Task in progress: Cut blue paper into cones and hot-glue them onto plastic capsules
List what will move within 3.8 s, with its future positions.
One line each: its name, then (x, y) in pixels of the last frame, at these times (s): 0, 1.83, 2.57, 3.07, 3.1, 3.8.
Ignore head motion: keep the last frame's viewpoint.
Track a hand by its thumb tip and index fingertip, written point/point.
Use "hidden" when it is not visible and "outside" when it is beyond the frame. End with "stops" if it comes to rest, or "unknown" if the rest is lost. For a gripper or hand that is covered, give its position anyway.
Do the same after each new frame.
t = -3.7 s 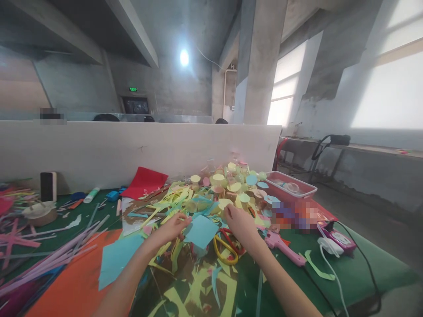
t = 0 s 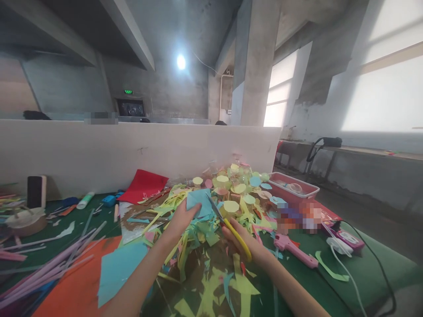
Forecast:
left hand: (202, 203)/(199, 199) (208, 211)/(205, 205) (203, 206)/(201, 205) (206, 209)/(203, 209) stops

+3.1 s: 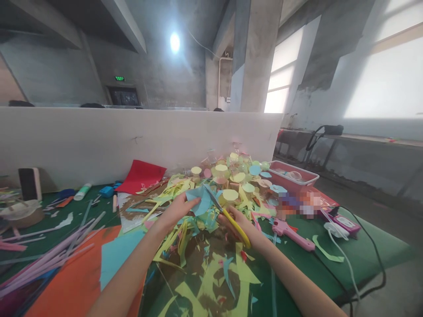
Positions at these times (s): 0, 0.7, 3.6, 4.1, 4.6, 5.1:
left hand: (203, 198)/(201, 198) (202, 196)/(199, 199) (201, 197)/(199, 195) (202, 198)/(199, 194) (202, 197)/(197, 189) (204, 199)/(201, 199)

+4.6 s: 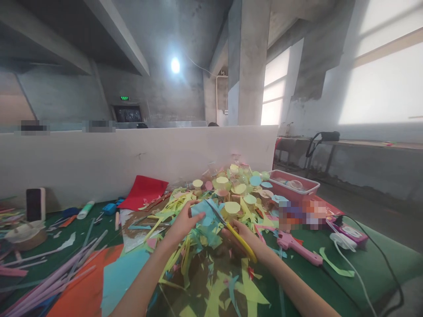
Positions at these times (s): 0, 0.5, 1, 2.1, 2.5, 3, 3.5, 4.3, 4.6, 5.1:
left hand: (205, 211)/(200, 203) (207, 213)/(204, 214) (205, 210)/(202, 211) (205, 210)/(201, 206) (208, 212)/(205, 208) (210, 213)/(208, 209) (208, 212)/(205, 208) (205, 209)/(200, 209) (207, 210)/(202, 209) (202, 206)/(196, 207)

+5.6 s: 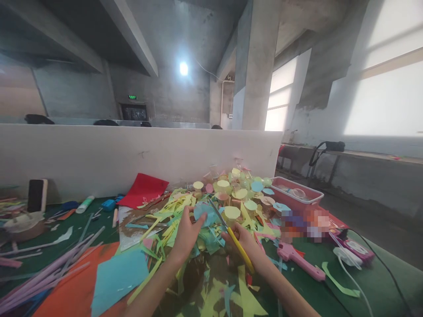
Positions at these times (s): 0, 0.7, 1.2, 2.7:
plastic capsule topped with blue paper: (204, 213) (199, 194) (200, 205) hidden
yellow and red handled scissors: (231, 234) (231, 234) (227, 245) hidden
left hand: (205, 212)/(199, 213) (198, 218)/(202, 210) (198, 204)/(197, 198) unknown
right hand: (219, 234)/(233, 237) (219, 232)/(233, 237) (219, 244)/(230, 242) unknown

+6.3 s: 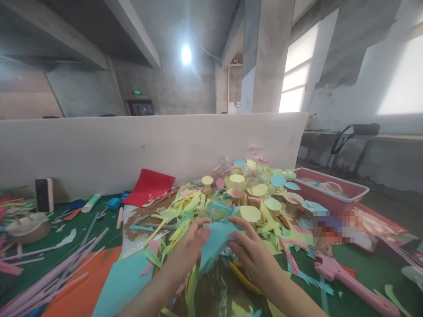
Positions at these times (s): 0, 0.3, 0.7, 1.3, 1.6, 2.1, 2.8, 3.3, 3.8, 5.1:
small blue paper sheet: (215, 242) (220, 252) (218, 246) (223, 252) (223, 240) (223, 243) (222, 231) (222, 232) (227, 240) (230, 249)
left hand: (211, 224)/(211, 221) (227, 247)/(220, 227) (216, 239)/(215, 229) (216, 234)/(213, 245) (211, 229)/(208, 234) (217, 234)/(210, 237) (213, 233)/(213, 236) (222, 245)/(215, 245) (221, 250)/(217, 254) (225, 257)/(218, 266)
right hand: (233, 239)/(229, 249) (232, 239)/(230, 240) (235, 232)/(235, 226) (237, 225)/(243, 243) (245, 227)/(242, 215) (240, 245)/(224, 238) (234, 239)/(223, 239) (228, 235)/(226, 243) (229, 236)/(226, 237) (234, 229)/(231, 244)

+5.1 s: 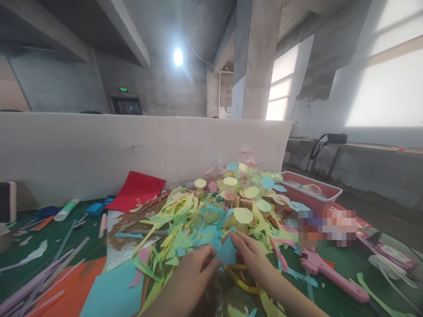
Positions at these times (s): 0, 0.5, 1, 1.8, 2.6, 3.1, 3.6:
small blue paper sheet: (227, 252) (229, 240) (226, 234) (223, 235) (215, 262) (218, 252) (218, 236)
left hand: (222, 260)/(215, 270) (227, 254)/(220, 273) (226, 246)/(221, 263) (224, 246)/(217, 265) (221, 239)/(220, 255) (216, 234)/(212, 249) (220, 247)/(212, 258)
right hand: (231, 232)/(227, 246) (226, 244)/(222, 240) (224, 243)/(226, 253) (230, 234)/(228, 254) (219, 256)/(229, 279) (222, 243)/(230, 267) (226, 235)/(225, 253)

